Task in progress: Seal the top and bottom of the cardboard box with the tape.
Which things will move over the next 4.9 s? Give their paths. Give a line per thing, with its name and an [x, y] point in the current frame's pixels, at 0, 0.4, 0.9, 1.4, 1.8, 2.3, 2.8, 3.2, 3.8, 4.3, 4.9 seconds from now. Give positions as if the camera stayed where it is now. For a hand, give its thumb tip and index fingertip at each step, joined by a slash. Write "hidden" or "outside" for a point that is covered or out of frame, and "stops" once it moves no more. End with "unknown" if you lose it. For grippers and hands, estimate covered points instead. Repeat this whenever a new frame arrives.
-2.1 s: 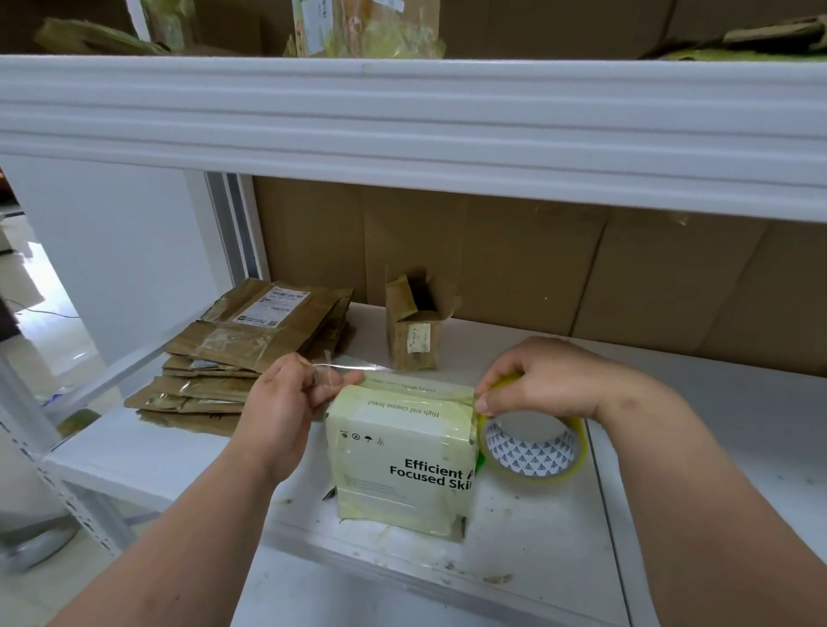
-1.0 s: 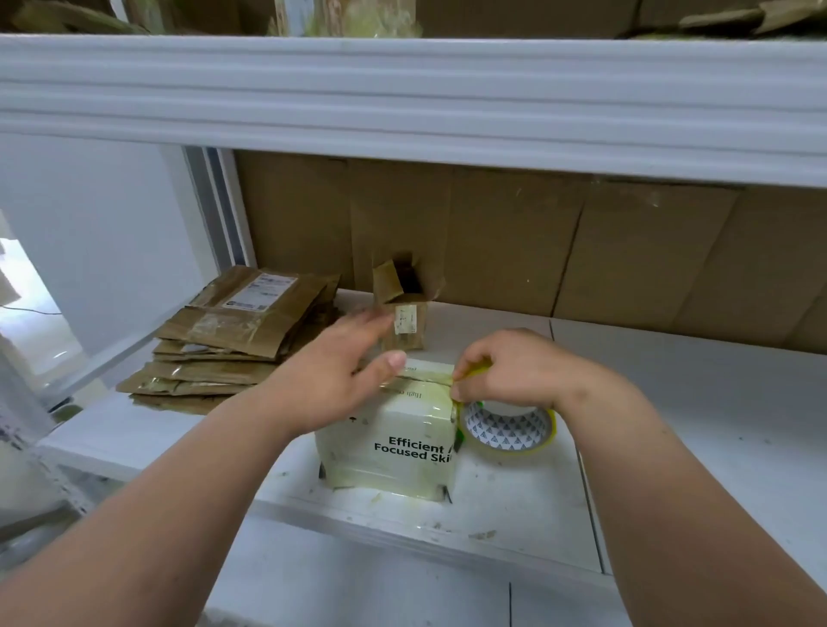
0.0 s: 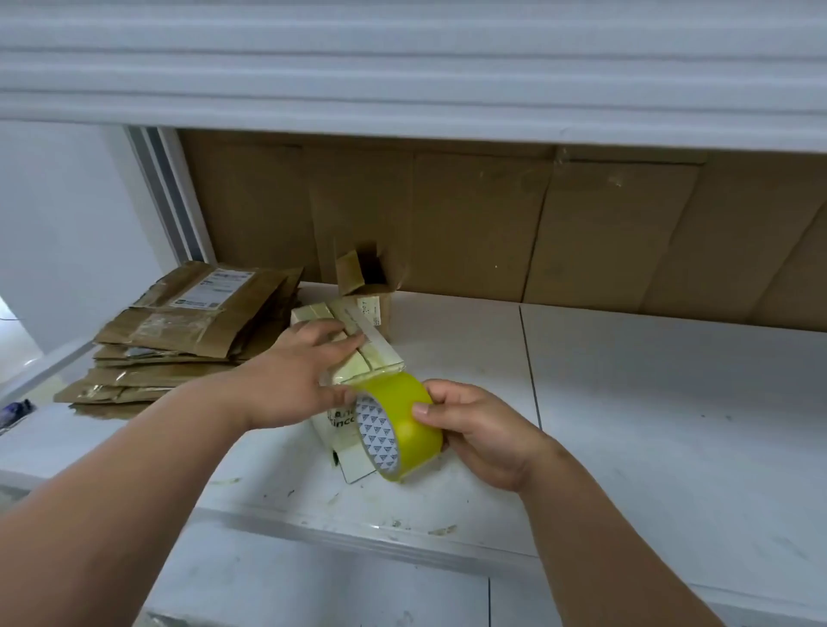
pale yellow printed cardboard box: [351, 375] [345, 374] [332, 365] [325, 358] [342, 346] [342, 346] [342, 346] [342, 346] [342, 346] [356, 346] [346, 347]
yellow tape roll: [395, 425] [384, 440] [365, 462] [355, 463] [352, 458] [351, 451] [352, 450] [348, 452] [342, 458] [342, 456] [338, 452]
green utility knife: [415, 416] [415, 416] [415, 416] [415, 416] [432, 417] [374, 383] [336, 381] [339, 383] [421, 421] [420, 416] [418, 410]
left hand: [362, 391]/[364, 327] [338, 395]/[362, 340] [313, 376]/[350, 346] [345, 403]/[339, 337] [337, 397]/[294, 336] [339, 399]/[302, 349] [340, 399]/[309, 347] [333, 402]/[306, 348] [334, 403]/[312, 340] [331, 400]/[320, 337] [324, 400]/[321, 341]
right hand: [412, 412]/[393, 408] [390, 428]/[375, 434] [381, 440]/[382, 459] [405, 442]/[387, 430] [441, 414]/[438, 409] [370, 385]/[359, 381] [348, 382]/[348, 385] [351, 379]/[353, 383] [443, 414]/[431, 419] [336, 364]/[354, 318] [364, 365]/[355, 307]

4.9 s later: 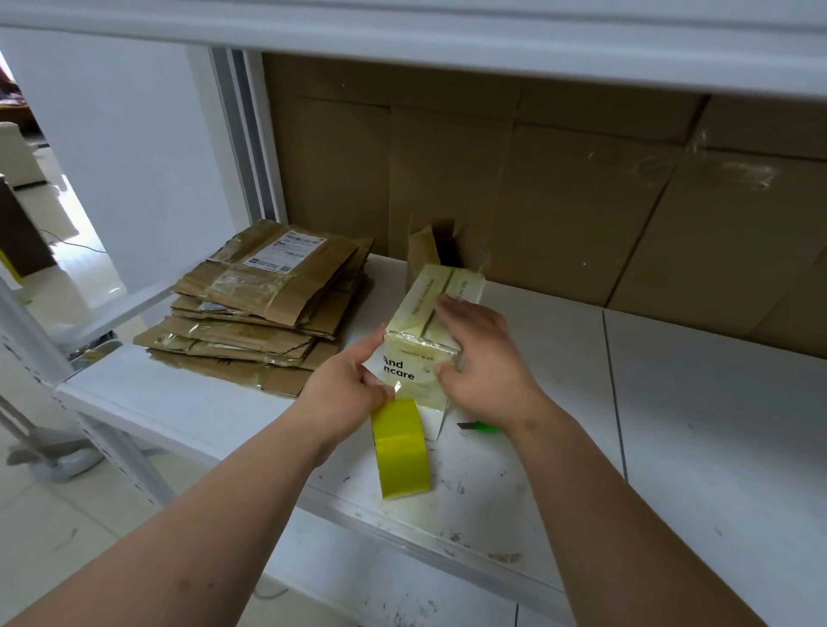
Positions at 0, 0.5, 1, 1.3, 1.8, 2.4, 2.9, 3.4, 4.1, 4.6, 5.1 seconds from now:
pale yellow printed cardboard box: [426, 339] [424, 337] [435, 335] [435, 335] [435, 335] [435, 335] [435, 335] [434, 334] [424, 335] [421, 329] [414, 322]
yellow tape roll: [401, 447] [374, 433] [380, 387] [433, 396] [529, 362] [514, 391] [488, 393] [476, 396] [466, 388] [467, 390] [419, 416]
left hand: [392, 389]/[395, 325] [384, 377]/[368, 321] [357, 320]/[362, 320] [342, 304]/[347, 298] [350, 279]/[344, 262] [368, 320]/[364, 317] [382, 339]/[372, 312] [419, 312]/[388, 323] [390, 351]/[394, 316] [381, 331]/[388, 304] [352, 321]/[356, 297]
right hand: [438, 359]/[436, 293] [438, 353]/[445, 286] [386, 424]/[391, 420] [431, 393]/[448, 404] [514, 325]/[519, 318] [498, 356]/[505, 358] [479, 342]/[483, 363] [446, 328]/[469, 361] [438, 359]/[453, 365] [442, 347]/[444, 354] [395, 351]/[418, 356]

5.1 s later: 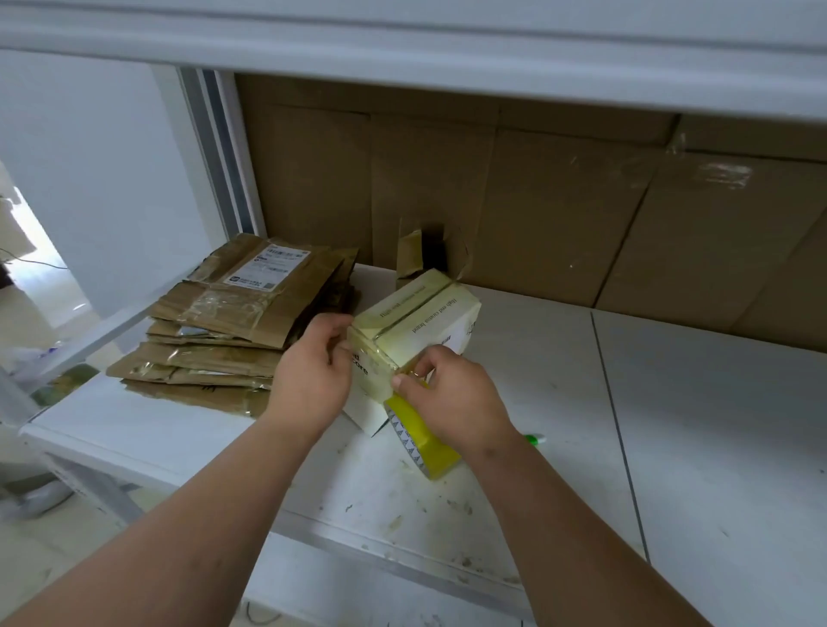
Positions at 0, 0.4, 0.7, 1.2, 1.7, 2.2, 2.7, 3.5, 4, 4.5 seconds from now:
yellow tape roll: [421, 437] [403, 424] [398, 427] [389, 425] [390, 425] [391, 425] [392, 423] [385, 434] [376, 442] [360, 433]
green utility knife: [530, 440] [530, 440] [530, 440] [530, 440] [491, 447] [436, 380] [418, 375] [489, 390] [496, 455] [496, 455]
left hand: [346, 341]/[348, 315] [390, 363]/[340, 302] [385, 360]/[344, 300] [376, 355]/[370, 346] [384, 382]/[381, 374] [384, 377]/[386, 376] [384, 374]/[385, 375] [380, 374]/[386, 382] [388, 352]/[370, 389] [363, 342]/[368, 378]
right hand: [393, 371]/[416, 374] [399, 406]/[392, 367] [399, 412]/[411, 438] [405, 413]/[398, 436] [502, 442]/[486, 430] [426, 370]/[413, 361] [409, 359]/[408, 365] [484, 381]/[482, 394] [425, 344]/[443, 289] [446, 338]/[456, 281]

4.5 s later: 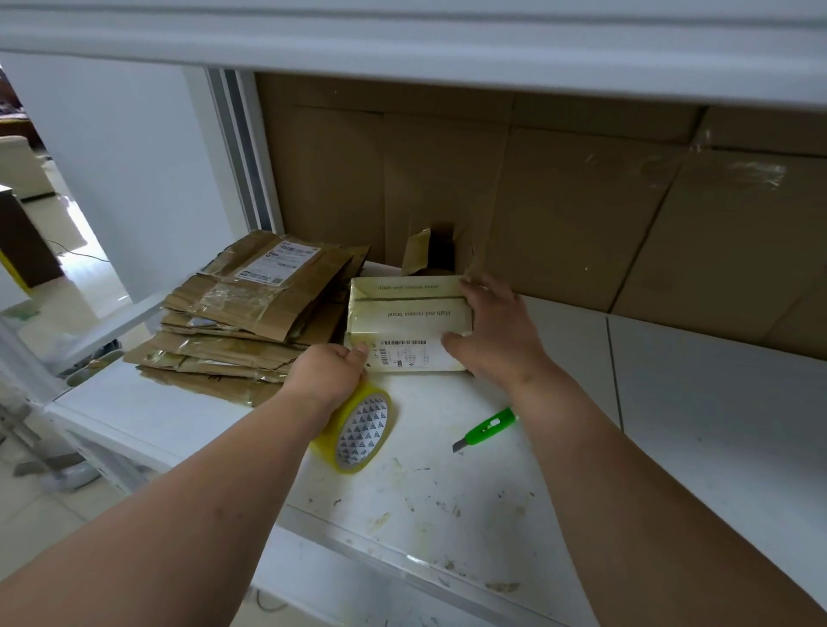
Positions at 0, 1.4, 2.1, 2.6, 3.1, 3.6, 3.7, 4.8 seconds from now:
pale yellow printed cardboard box: [411, 323] [410, 370] [386, 365] stops
yellow tape roll: [354, 428] [315, 379] [366, 407] [427, 438] [476, 385] [467, 403] [466, 406] [431, 377]
left hand: [361, 338]/[364, 375] [319, 305]/[326, 311] [333, 328]/[335, 329] [296, 306]/[287, 303] [305, 308]/[244, 289] [309, 344]/[265, 325] [313, 347]/[276, 332] [368, 355]/[358, 318]
right hand: [443, 337]/[457, 280] [407, 373]/[449, 320] [351, 431]/[369, 457] [424, 421]/[441, 425] [455, 336]/[482, 363] [446, 364]/[468, 383] [446, 372]/[475, 390] [391, 366]/[432, 367]

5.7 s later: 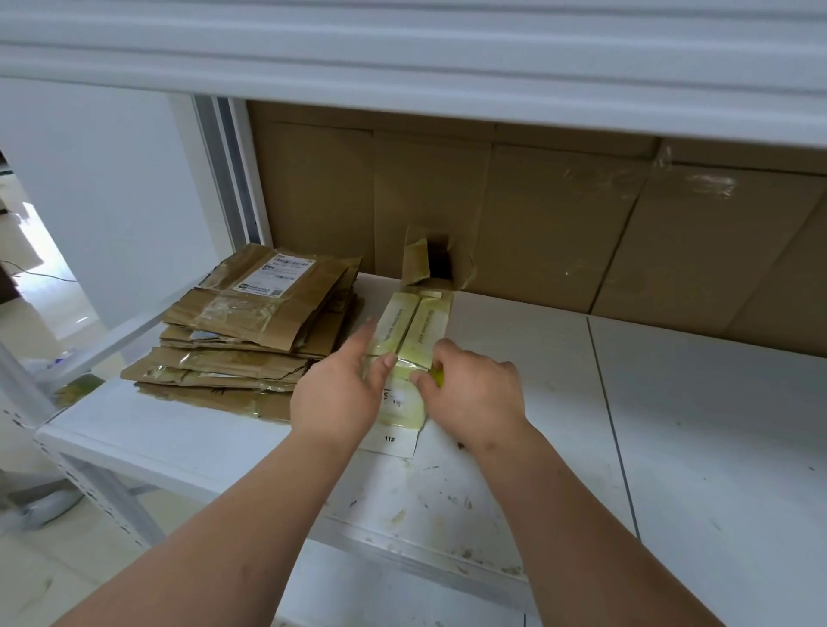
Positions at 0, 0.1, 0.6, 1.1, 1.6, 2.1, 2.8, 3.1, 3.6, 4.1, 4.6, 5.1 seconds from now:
pale yellow printed cardboard box: [407, 362] [408, 364] [407, 365] [412, 357] [409, 360] [414, 361] [435, 349] stops
yellow tape roll: [438, 375] [438, 378] [437, 394] [429, 422] [412, 445] [398, 452] [394, 454] [395, 451] [395, 450] [394, 446] [398, 446] [395, 428]
green utility knife: [501, 449] [501, 449] [501, 449] [501, 449] [501, 449] [501, 449] [488, 414] [453, 398] [420, 392] [410, 386] [460, 393] [480, 411]
left hand: [387, 349]/[374, 319] [386, 362]/[388, 323] [395, 364]/[380, 331] [405, 373]/[374, 321] [390, 370]/[349, 331] [390, 394]/[346, 325] [391, 408]/[388, 409] [394, 401]/[392, 404] [393, 397]/[392, 401] [390, 394]/[390, 402] [399, 388]/[395, 404] [386, 368]/[392, 377]
right hand: [415, 366]/[439, 368] [413, 368]/[436, 370] [425, 377]/[431, 374] [424, 404]/[421, 393] [420, 447]/[401, 432] [404, 472]/[394, 466] [479, 412]/[484, 412] [433, 392]/[425, 389] [414, 389]/[403, 383] [410, 379]/[397, 379] [458, 393]/[445, 388] [467, 370]/[467, 339]

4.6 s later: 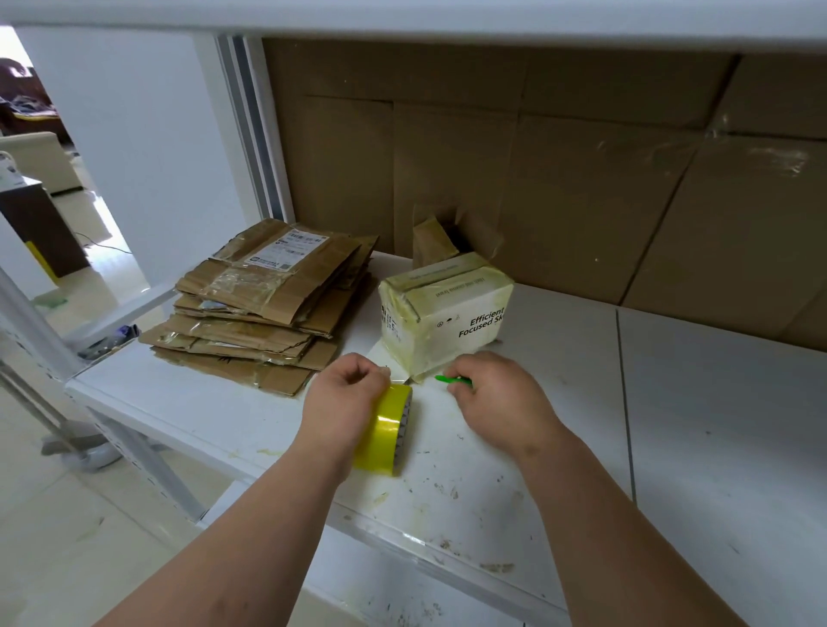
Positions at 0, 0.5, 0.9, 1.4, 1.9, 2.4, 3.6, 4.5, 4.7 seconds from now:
pale yellow printed cardboard box: [443, 314] [443, 314] [437, 303] [428, 315] [429, 310] [437, 312] [595, 349] [505, 296] [490, 287]
yellow tape roll: [384, 428] [381, 410] [374, 378] [387, 392] [391, 392] [358, 420] [607, 414] [438, 340] [402, 320]
green utility knife: [452, 379] [477, 398] [495, 412] stops
small open brown cardboard box: [448, 240] [448, 240] [448, 240] [448, 240] [448, 240] [448, 240] [448, 240] [448, 261] [428, 254]
left hand: [391, 369]/[384, 385] [378, 347]/[381, 357] [392, 319]/[390, 327] [395, 340]/[386, 350] [396, 335]/[390, 343] [365, 358]/[359, 365] [622, 341]/[624, 341] [450, 296]/[454, 293] [425, 277]/[420, 276]
right hand: [454, 379]/[443, 373] [466, 356]/[470, 323] [410, 323]/[416, 274] [411, 334]/[410, 295] [416, 331]/[425, 274] [427, 325]/[448, 293] [548, 438]/[590, 371] [531, 315]/[534, 300] [513, 310]/[514, 297]

